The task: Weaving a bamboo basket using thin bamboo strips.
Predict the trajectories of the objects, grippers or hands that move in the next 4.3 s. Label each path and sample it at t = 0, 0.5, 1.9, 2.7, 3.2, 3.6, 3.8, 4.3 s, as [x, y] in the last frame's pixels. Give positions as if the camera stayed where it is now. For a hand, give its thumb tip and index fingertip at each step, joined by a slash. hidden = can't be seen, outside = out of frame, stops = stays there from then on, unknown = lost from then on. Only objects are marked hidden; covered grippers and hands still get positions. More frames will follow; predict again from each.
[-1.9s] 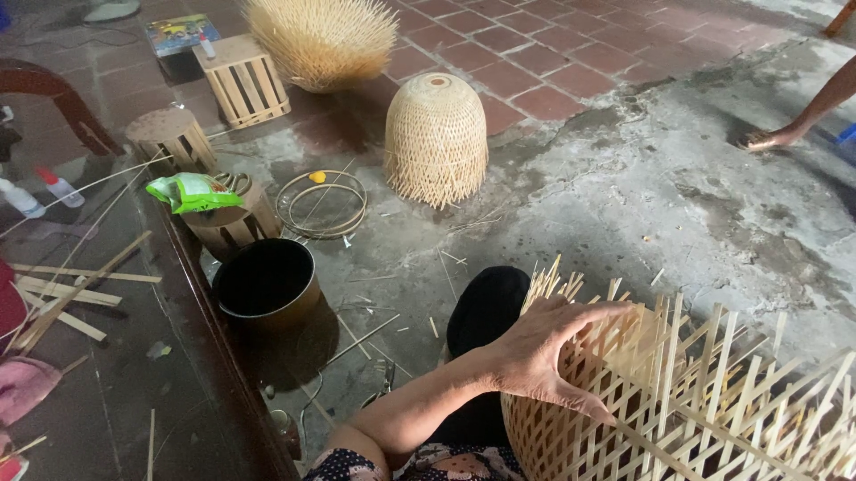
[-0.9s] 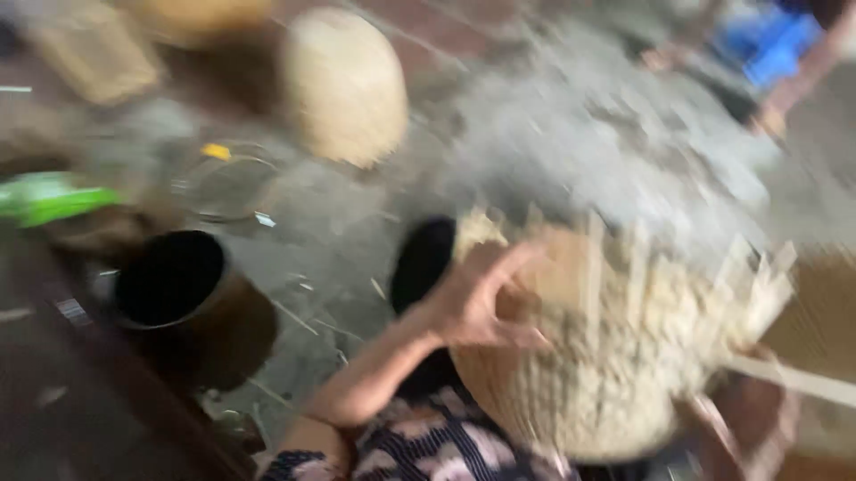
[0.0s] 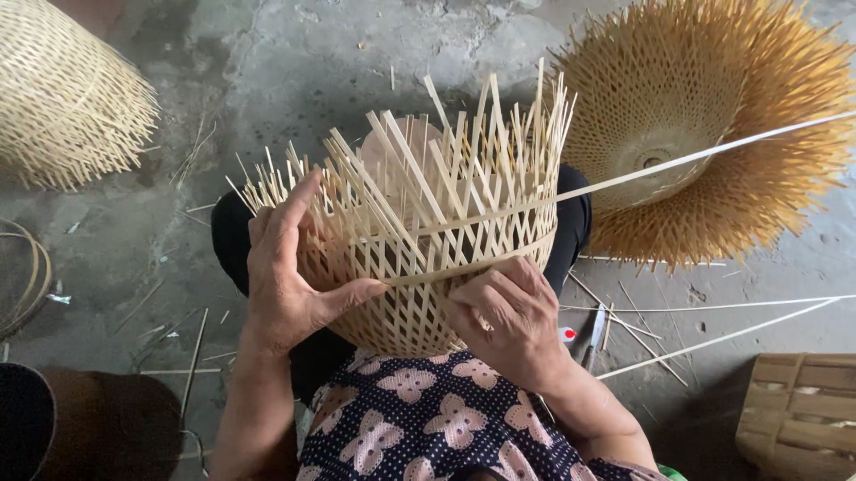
unfinished woven bamboo basket: [421, 240] [416, 242] [404, 249] stops
long thin bamboo strip: [629, 176] [629, 176] [612, 166] [611, 168] [603, 165] [594, 166] stops
left hand: [383, 298]/[311, 183] [384, 299]/[308, 188] [395, 369]/[325, 275] [405, 430]/[379, 277] [415, 423]/[382, 274] [418, 410]/[383, 267] [422, 405]/[382, 260] [428, 392]/[392, 259]
right hand: [444, 301]/[460, 301] [453, 292]/[462, 301] [395, 254]/[416, 230] [391, 249]/[411, 233] [395, 231]/[425, 224] [397, 225]/[428, 218] [398, 223]/[430, 220] [405, 219]/[429, 211]

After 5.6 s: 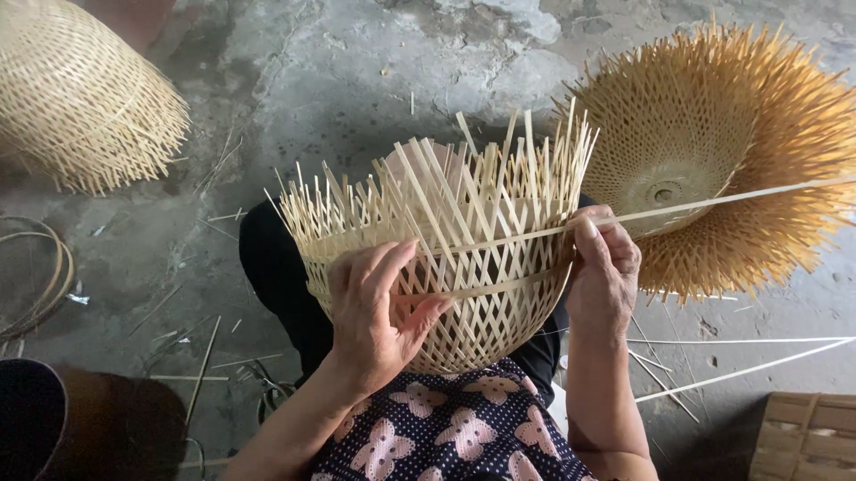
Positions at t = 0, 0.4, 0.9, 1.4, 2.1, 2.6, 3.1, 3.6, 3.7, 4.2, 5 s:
long thin bamboo strip: [635, 215] [638, 218] [635, 218] [634, 215] [637, 219] [636, 219] [637, 215] [636, 214] [635, 213] [630, 195] [625, 206]
left hand: [453, 302]/[405, 250] [436, 353]/[382, 269] [415, 405]/[397, 282] [423, 400]/[402, 276] [407, 376]/[371, 256] [408, 379]/[382, 251] [419, 408]/[383, 274] [415, 404]/[396, 275] [414, 405]/[397, 276] [413, 399]/[398, 276] [420, 397]/[408, 276]
right hand: [586, 227]/[575, 234] [588, 225]/[578, 238] [588, 224]/[575, 235] [589, 221]/[577, 231] [593, 225]/[582, 228] [590, 225]/[577, 232] [590, 224]/[578, 232] [586, 222]/[572, 233] [587, 220]/[574, 231] [552, 244]/[555, 249] [420, 250]/[436, 234]

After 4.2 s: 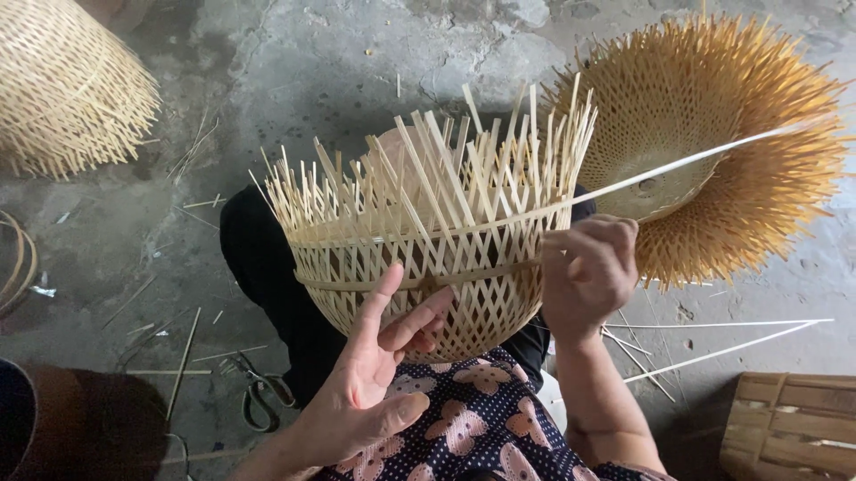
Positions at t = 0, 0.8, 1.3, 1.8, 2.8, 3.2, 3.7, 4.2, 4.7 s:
long thin bamboo strip: [626, 183] [625, 194] [617, 188] [609, 188] [605, 184] [616, 188] [616, 190] [634, 191] [634, 191]
left hand: [412, 393]/[391, 267] [419, 390]/[401, 266] [408, 391]/[402, 268] [416, 388]/[406, 268] [432, 388]/[408, 270] [435, 385]/[411, 278] [433, 384]/[404, 276] [420, 313]/[397, 291] [416, 300]/[397, 288]
right hand: [546, 233]/[550, 238] [414, 240]/[431, 223] [414, 243]/[435, 225] [415, 224]/[451, 224] [417, 231]/[436, 223] [420, 241]/[436, 231] [429, 233]/[429, 226] [505, 234]/[512, 234] [475, 288]/[495, 270]

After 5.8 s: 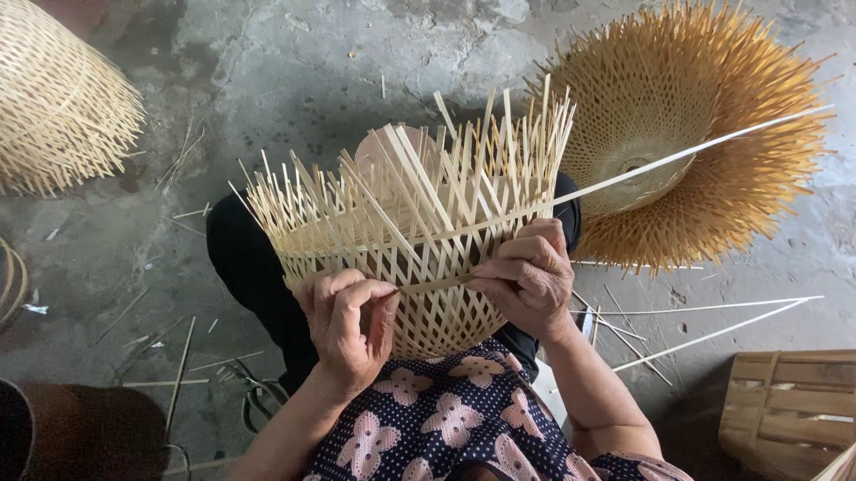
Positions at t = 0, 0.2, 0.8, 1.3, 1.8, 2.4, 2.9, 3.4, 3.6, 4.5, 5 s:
left hand: [400, 294]/[383, 288] [401, 296]/[382, 289] [399, 294]/[382, 288] [398, 290]/[382, 286] [388, 279]/[371, 272] [397, 249]/[372, 225] [400, 251]/[373, 226] [395, 253]/[371, 227] [395, 257]/[371, 227] [371, 281]/[351, 234] unknown
right hand: [462, 287]/[480, 267] [462, 285]/[480, 266] [460, 286]/[479, 267] [458, 288]/[479, 272] [451, 290]/[453, 291] stops

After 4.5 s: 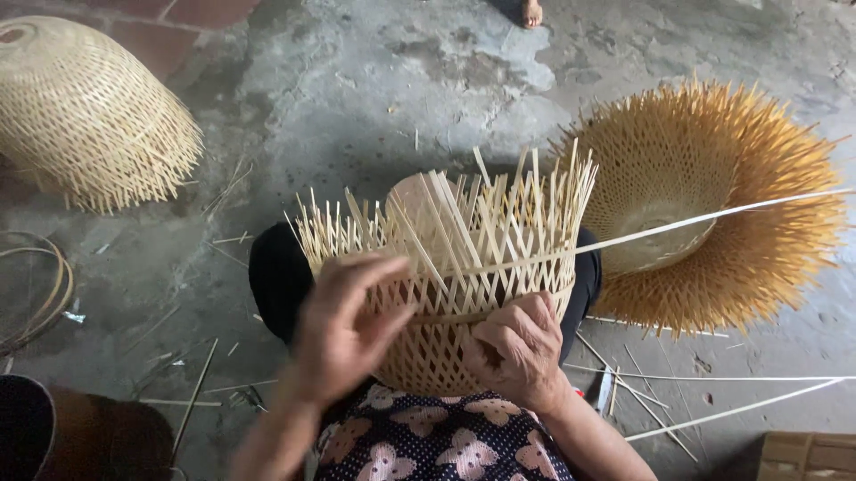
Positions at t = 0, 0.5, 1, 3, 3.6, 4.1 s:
right hand: [475, 330]/[479, 331] [480, 330]/[481, 330] [477, 330]/[481, 330] [470, 323]/[475, 326] [464, 324]/[476, 327] [637, 313]/[614, 325]

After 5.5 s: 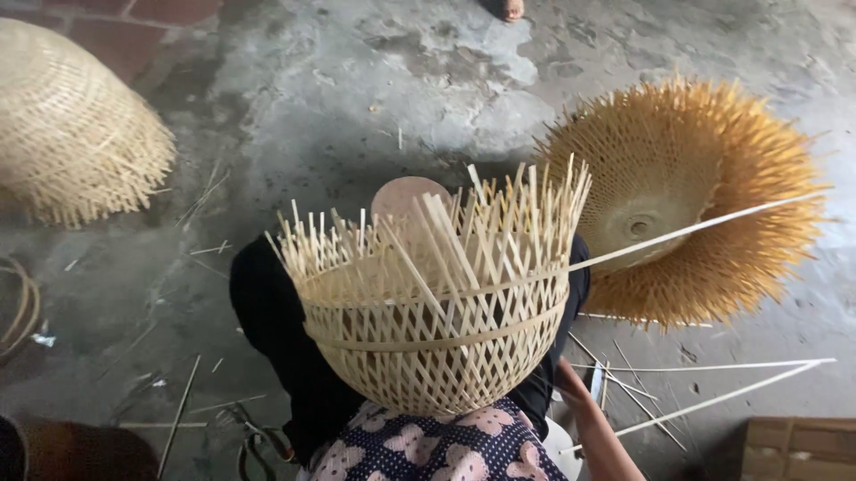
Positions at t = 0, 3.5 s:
right hand: [551, 357]/[535, 352] [548, 378]/[544, 371]

